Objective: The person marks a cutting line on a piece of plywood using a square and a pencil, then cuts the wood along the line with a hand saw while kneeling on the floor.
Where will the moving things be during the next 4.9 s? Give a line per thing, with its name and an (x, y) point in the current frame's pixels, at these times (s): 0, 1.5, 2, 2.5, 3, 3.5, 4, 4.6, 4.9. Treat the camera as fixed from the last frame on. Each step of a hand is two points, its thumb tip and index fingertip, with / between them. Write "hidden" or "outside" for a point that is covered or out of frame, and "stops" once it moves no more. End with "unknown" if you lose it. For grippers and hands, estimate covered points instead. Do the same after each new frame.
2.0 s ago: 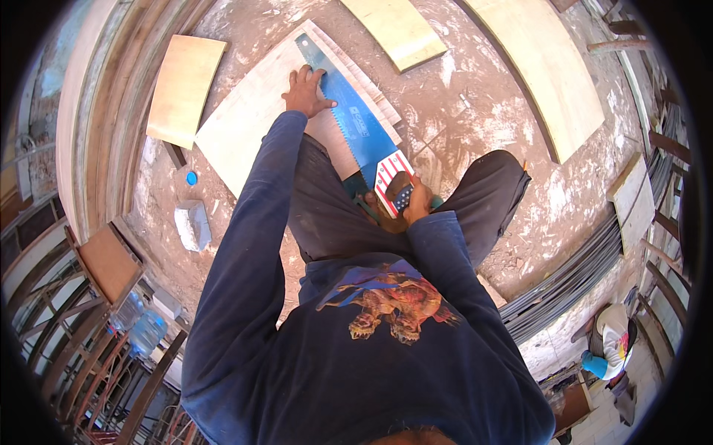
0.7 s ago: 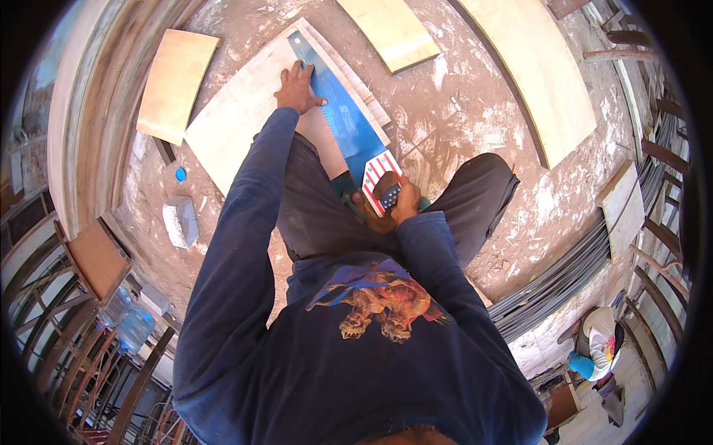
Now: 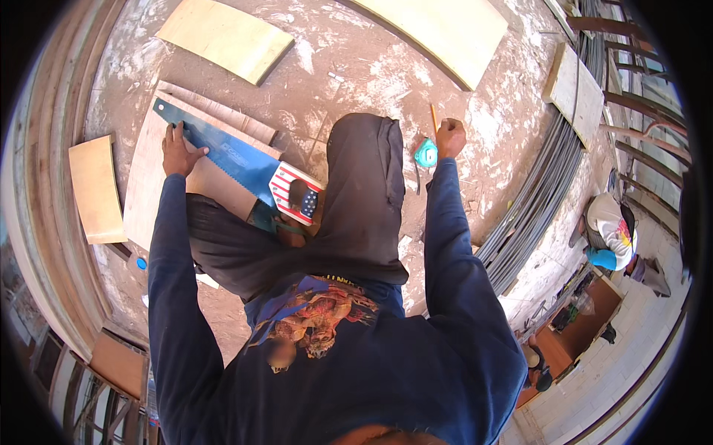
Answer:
blue hand saw with flag-patterned handle: (239, 162) (239, 147) (246, 151) (247, 150) (244, 150) stops
orange pencil: (433, 118) (163, 81) (169, 95) (267, 153) (204, 120) (158, 91) (155, 98) (275, 150) (222, 114)
left hand: (205, 150)/(180, 120) (200, 132)/(183, 117) (213, 138)/(181, 115) (197, 126)/(187, 118) (213, 142)/(180, 119) stops
right hand: (446, 119)/(448, 121) (160, 87)/(168, 82) (169, 100)/(186, 93) (273, 152)/(279, 152) (213, 121)/(218, 118) (160, 97)/(173, 92) (159, 96)/(167, 89) (284, 147)/(286, 146) (232, 104)/(231, 105)

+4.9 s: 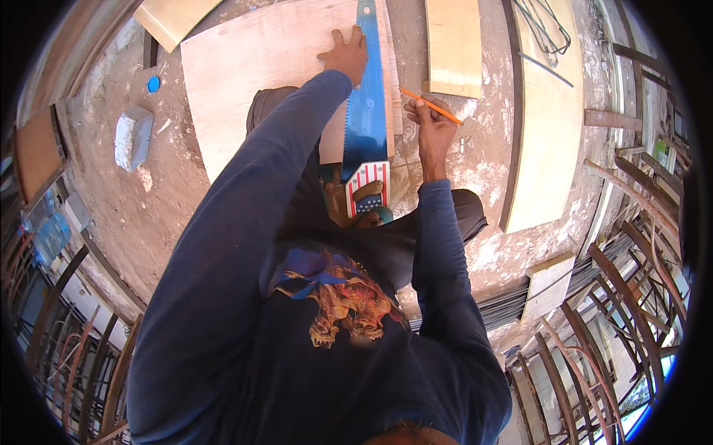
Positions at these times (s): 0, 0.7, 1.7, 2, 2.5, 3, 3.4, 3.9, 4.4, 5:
blue hand saw with flag-patterned handle: (367, 113) (368, 117) (365, 118) (366, 115) (412, 110) (436, 90) (406, 75) (407, 85) (399, 103) (396, 57)
orange pencil: (432, 107) (403, 10) (435, 170) (452, 183) stops
left hand: (353, 80)/(363, 33) (355, 81)/(363, 35) (352, 80)/(361, 33) (353, 79)/(366, 31) (351, 40)/(327, 20) (359, 77)/(341, 41) (352, 88)/(341, 39) (357, 66)/(343, 38) (365, 23)/outside (360, 25)/(350, 1)
right hand: (427, 98)/(423, 94) (392, 8)/(395, 9) (429, 165)/(424, 164) (401, 171)/(406, 175) (419, 181)/(426, 171) (436, 151)/(463, 137) (406, 137)/(424, 113) (405, 153)/(424, 129) (397, 174)/(414, 146) (399, 123)/(415, 93)

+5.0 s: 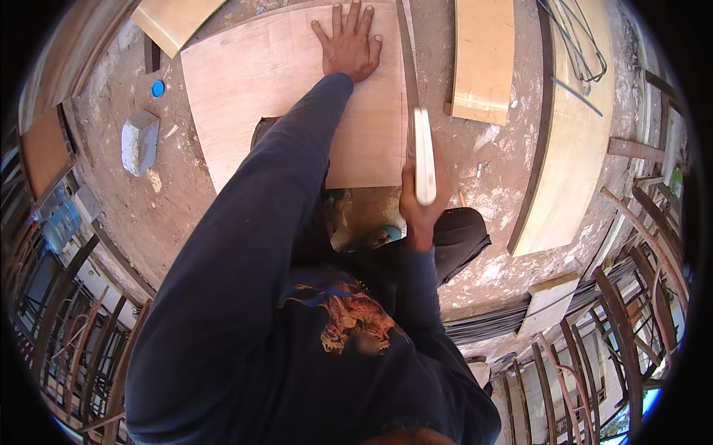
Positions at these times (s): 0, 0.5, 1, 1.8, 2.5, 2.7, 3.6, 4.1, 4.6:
blue hand saw with flag-patterned handle: (416, 89) (411, 71) (414, 41) (412, 124) (419, 148) (415, 59) (422, 69) (423, 39) (423, 32)
left hand: (379, 37)/(368, 8) (385, 41)/(375, 10) (381, 34)/(371, 6) (376, 36)/(368, 6) (379, 21)/(364, 2) (385, 20)/(371, 2) (383, 1)/outside stops
right hand: (413, 164)/(433, 133) (408, 142)/(425, 110) (417, 104)/(430, 70) (412, 213)/(428, 182) (417, 237)/(437, 208) (416, 133)/(431, 101) (426, 143)/(442, 112) (423, 98)/(438, 80) (428, 96)/(440, 68)

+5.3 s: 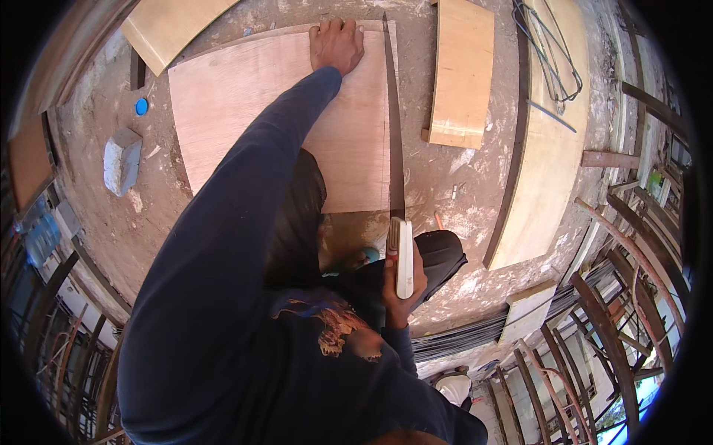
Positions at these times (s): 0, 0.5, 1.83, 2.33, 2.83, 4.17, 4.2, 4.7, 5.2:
blue hand saw with flag-patterned handle: (397, 172) (394, 167) (398, 55) (404, 46) (438, 52) (448, 59) (446, 60) (452, 77) (443, 85)
pinkish plywood sheet: (278, 113) (278, 113) (278, 113) (288, 107) (310, 110) (331, 112) stops
left hand: (360, 30)/(350, 29) (362, 28)/(351, 27) (344, 35)/(333, 14) (211, 130)/(192, 139) (231, 126)/(214, 135) (394, 34)/(377, 22) (399, 35)/(379, 26) (409, 34)/(393, 29) (405, 38)/(388, 32)
right hand: (392, 259)/(410, 235) (392, 252)/(410, 227) (389, 120)/(413, 92) (397, 112)/(418, 84) (436, 108)/(452, 83) (436, 123)/(453, 94) (437, 127)/(453, 98) (451, 136)/(464, 109) (443, 149)/(456, 123)

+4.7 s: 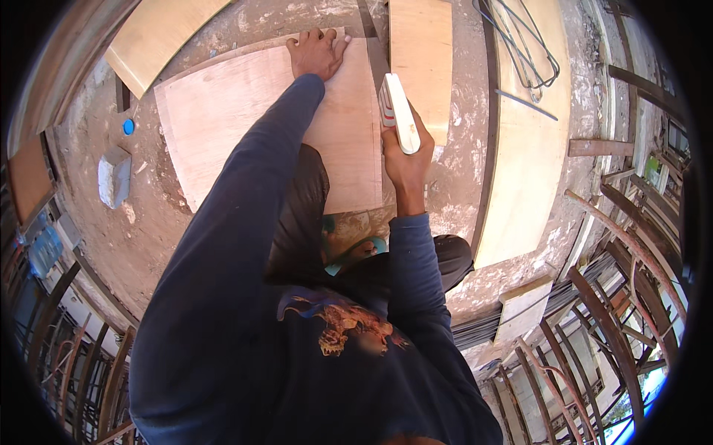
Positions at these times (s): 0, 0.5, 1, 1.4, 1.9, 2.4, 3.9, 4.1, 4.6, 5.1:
blue hand saw with flag-patterned handle: (380, 67) (375, 76) (375, 92) (374, 62) (370, 57) (373, 109) (375, 154) (384, 95) (376, 64) (375, 63)
left hand: (346, 31)/(333, 28) (343, 36)/(329, 33) (342, 35)/(327, 32) (345, 34)/(330, 31) (341, 33)/(326, 29) (339, 32)/(320, 29) (335, 34)/(317, 32) (354, 36)/(337, 32) (349, 34)/(332, 33) (346, 35)/(329, 34)
right hand: (386, 126)/(398, 97) (382, 141)/(394, 112) (381, 161)/(394, 131) (377, 124)/(388, 98) (372, 113)/(386, 83) (370, 179)/(389, 150) (381, 233)/(397, 205) (384, 158)/(401, 132) (378, 130)/(393, 101) (376, 133)/(390, 103)

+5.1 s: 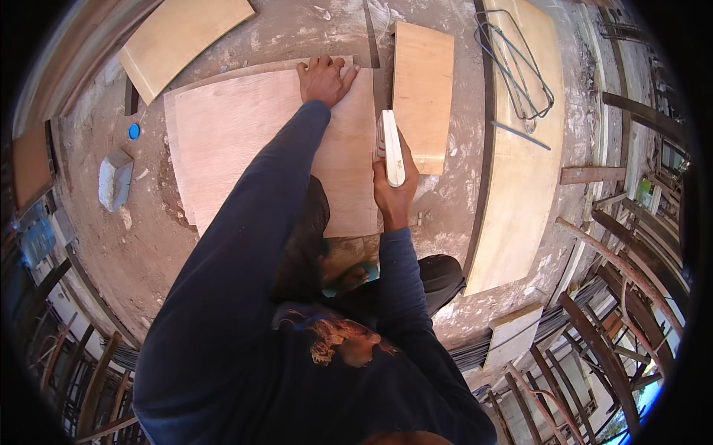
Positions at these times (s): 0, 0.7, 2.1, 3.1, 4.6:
blue hand saw with flag-patterned handle: (382, 98) (382, 197) (379, 198) (383, 146) (386, 103)
right hand: (379, 166)/(393, 138) (384, 276)/(401, 248) (380, 282)/(396, 256) (381, 210)/(398, 184) (379, 168)/(396, 143)

